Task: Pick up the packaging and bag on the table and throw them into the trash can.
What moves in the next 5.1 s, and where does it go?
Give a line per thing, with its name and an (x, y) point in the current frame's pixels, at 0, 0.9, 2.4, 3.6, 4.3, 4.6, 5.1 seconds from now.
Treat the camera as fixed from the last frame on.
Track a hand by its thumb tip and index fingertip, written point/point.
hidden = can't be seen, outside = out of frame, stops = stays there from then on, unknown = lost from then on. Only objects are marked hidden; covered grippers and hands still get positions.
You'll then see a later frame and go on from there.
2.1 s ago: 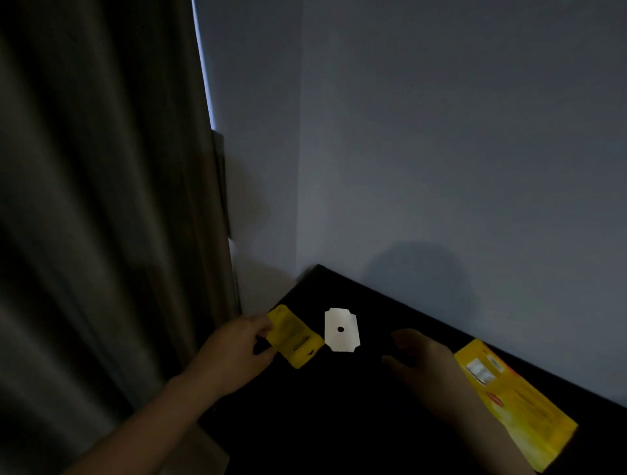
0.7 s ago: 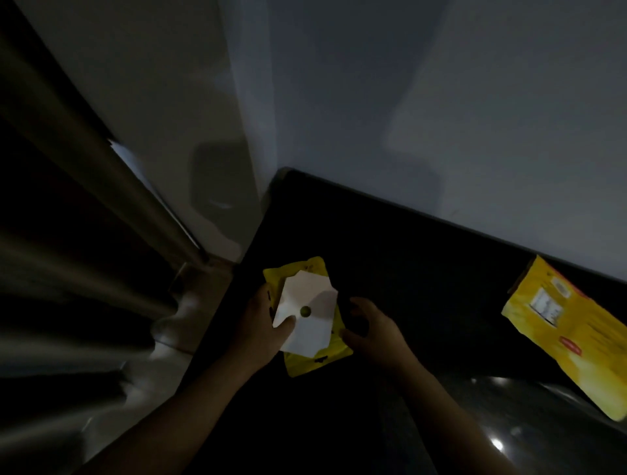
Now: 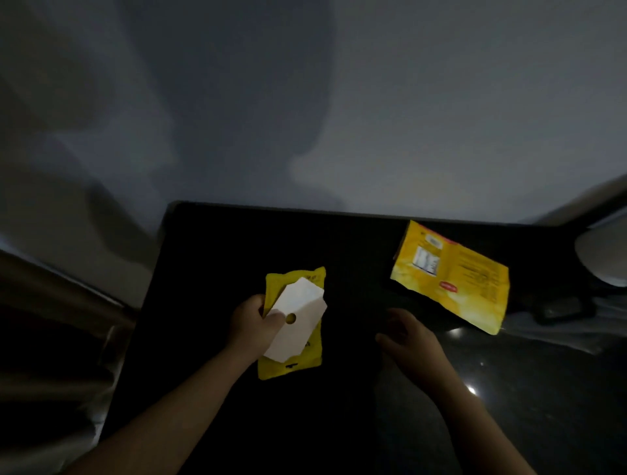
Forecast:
small yellow pouch: (292, 323) (384, 311) hidden hidden hidden hidden hidden
white card with a hole: (292, 319) (385, 306) hidden hidden hidden hidden hidden
left hand: (280, 313)/(276, 310) (378, 292)/(369, 292) unknown
right hand: (376, 338)/(384, 309) (447, 279)/(464, 243) unknown

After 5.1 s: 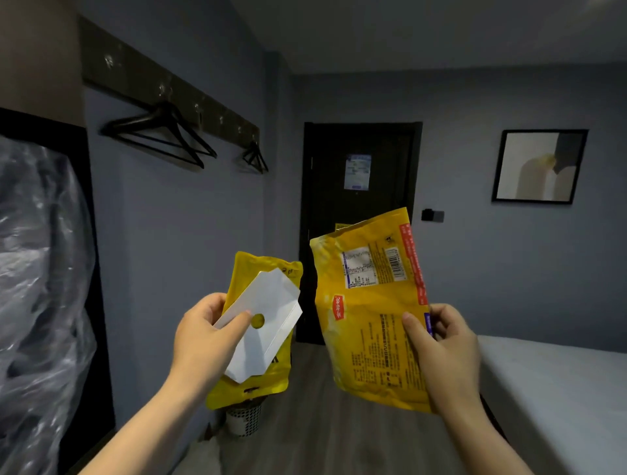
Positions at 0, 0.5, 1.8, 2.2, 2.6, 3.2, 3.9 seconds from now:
small yellow pouch: (256, 331) (271, 302) (271, 279) (279, 275) (277, 285) (270, 297) (281, 321)
white card with a hole: (258, 322) (271, 299) (272, 278) (278, 275) (277, 286) (270, 296) (280, 320)
large yellow snack bag: (374, 310) (341, 291) (309, 271) (313, 269) (309, 274) (295, 282) (292, 298)
left hand: (249, 311)/(246, 315) (269, 290)/(265, 295) (268, 274)/(268, 275) (277, 270)/(274, 273) (274, 282)/(274, 282) (267, 294)/(268, 293) (276, 318)/(273, 320)
right hand: (404, 312)/(410, 317) (357, 291)/(359, 293) (316, 269)/(316, 269) (319, 267)/(318, 266) (314, 272)/(313, 272) (299, 281)/(298, 278) (293, 296)/(292, 295)

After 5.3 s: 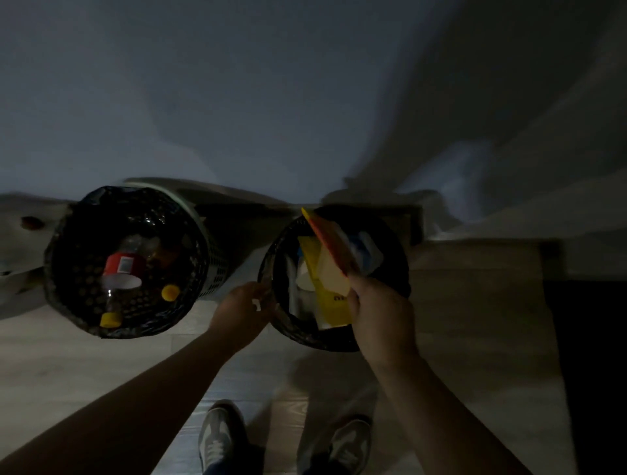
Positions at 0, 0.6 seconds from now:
large yellow snack bag: (335, 250) (339, 295)
left hand: (273, 301)/(268, 288) (243, 315)/(244, 300)
right hand: (352, 281)/(345, 276) (314, 306)/(322, 310)

